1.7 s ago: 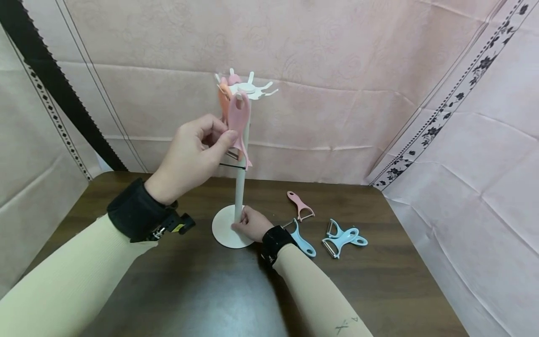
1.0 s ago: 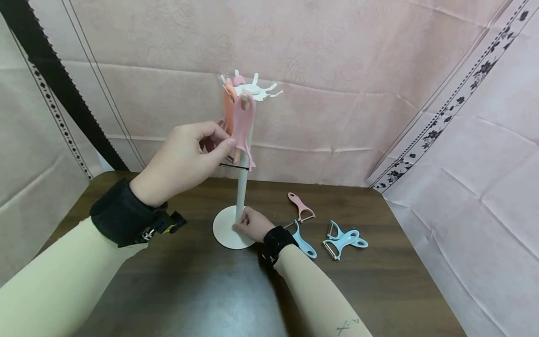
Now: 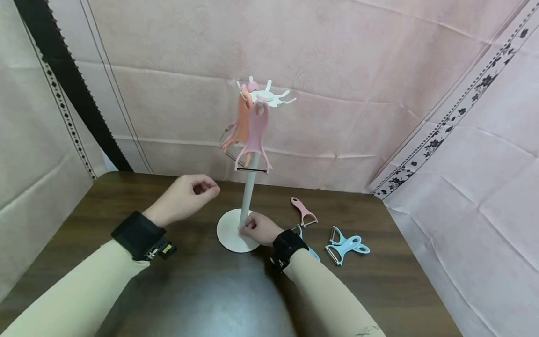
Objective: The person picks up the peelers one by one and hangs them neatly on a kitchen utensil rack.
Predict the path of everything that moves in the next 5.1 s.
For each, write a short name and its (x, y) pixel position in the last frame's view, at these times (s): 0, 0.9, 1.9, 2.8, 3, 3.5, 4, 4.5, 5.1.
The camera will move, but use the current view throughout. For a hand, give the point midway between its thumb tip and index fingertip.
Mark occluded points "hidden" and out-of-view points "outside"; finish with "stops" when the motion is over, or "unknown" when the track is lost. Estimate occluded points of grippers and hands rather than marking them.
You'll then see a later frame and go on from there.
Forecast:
pink peeler: (303, 210) (300, 207) (300, 208) (299, 209) (299, 209) (302, 180) (298, 131) (289, 98) (279, 92)
left hand: (217, 192) (240, 230) stops
right hand: (242, 230) (303, 209) (302, 215) (300, 213) (301, 213) (302, 185) (297, 140) (285, 109) (275, 108)

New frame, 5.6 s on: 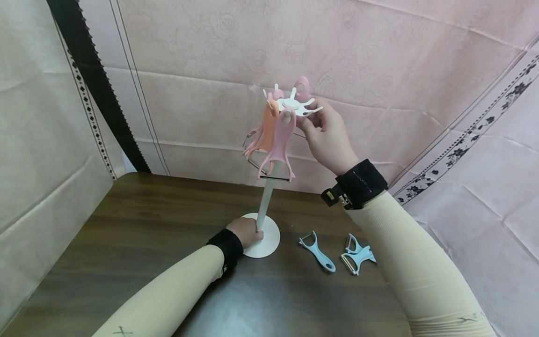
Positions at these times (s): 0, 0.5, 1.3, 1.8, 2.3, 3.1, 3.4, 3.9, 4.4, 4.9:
pink peeler: (301, 99) (296, 98) (293, 113) (292, 115) (292, 118) stops
right hand: (297, 115) (292, 115) (286, 129) (286, 134) (287, 141) (307, 220) (312, 235) (312, 245) (309, 248) (310, 251)

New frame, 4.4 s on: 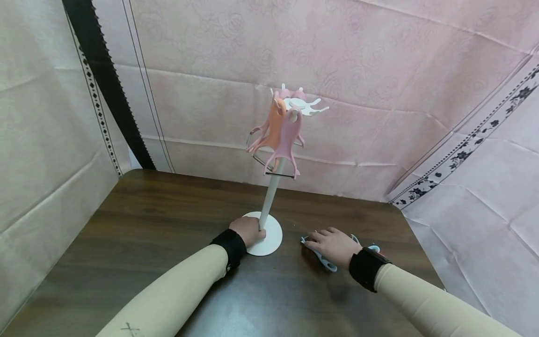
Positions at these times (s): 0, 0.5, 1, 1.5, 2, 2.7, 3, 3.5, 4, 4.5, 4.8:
blue peeler: (321, 256) (314, 257) (310, 257) (309, 256) (305, 247) (311, 225) (317, 211) (328, 159) (331, 120) (323, 114) (321, 114)
right hand: (312, 248) (313, 250) (313, 251) (312, 252) (311, 250) (315, 231) (317, 214) (328, 165) (329, 129) (318, 123) (316, 124)

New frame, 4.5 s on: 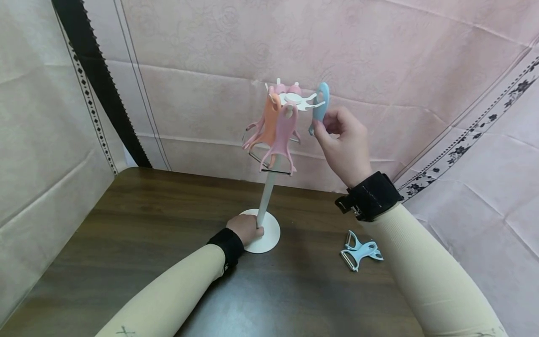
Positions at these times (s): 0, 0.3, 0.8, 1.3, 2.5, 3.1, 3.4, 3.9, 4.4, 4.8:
blue peeler: (320, 110) (318, 110) (309, 114) (305, 116) (302, 121) stops
right hand: (314, 120) (313, 120) (305, 125) (299, 128) (308, 140) (333, 205) (355, 237) (362, 251) (360, 254) (356, 251)

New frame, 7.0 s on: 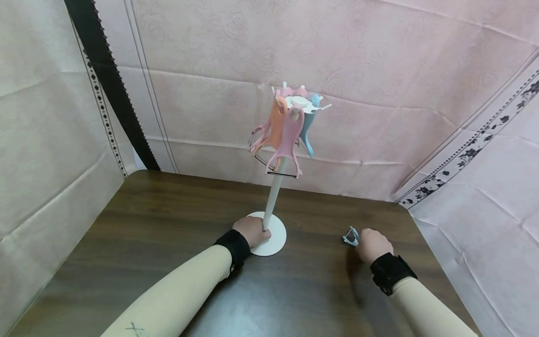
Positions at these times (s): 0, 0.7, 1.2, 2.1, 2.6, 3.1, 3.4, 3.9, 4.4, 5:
blue peeler: hidden (352, 201) (345, 192) (340, 163) (341, 135) (336, 123) (332, 122) (328, 121) (319, 125) (317, 126)
right hand: (362, 245) (349, 206) (343, 197) (339, 170) (340, 143) (334, 130) (331, 130) (326, 130) (314, 138) (313, 139)

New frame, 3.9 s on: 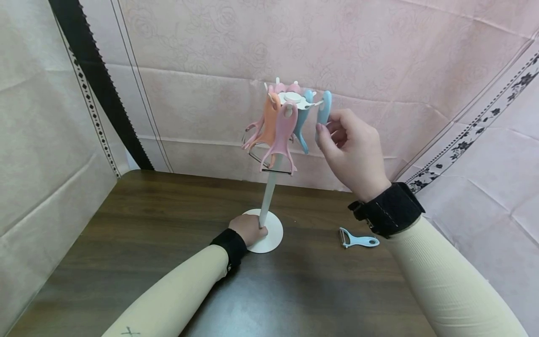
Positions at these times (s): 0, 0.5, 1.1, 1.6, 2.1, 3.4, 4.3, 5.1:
blue peeler: (323, 117) (313, 121) (311, 122) (305, 133) stops
right hand: (320, 126) (309, 135) (307, 135) (326, 137) (327, 172) (365, 243) (360, 244) (357, 234)

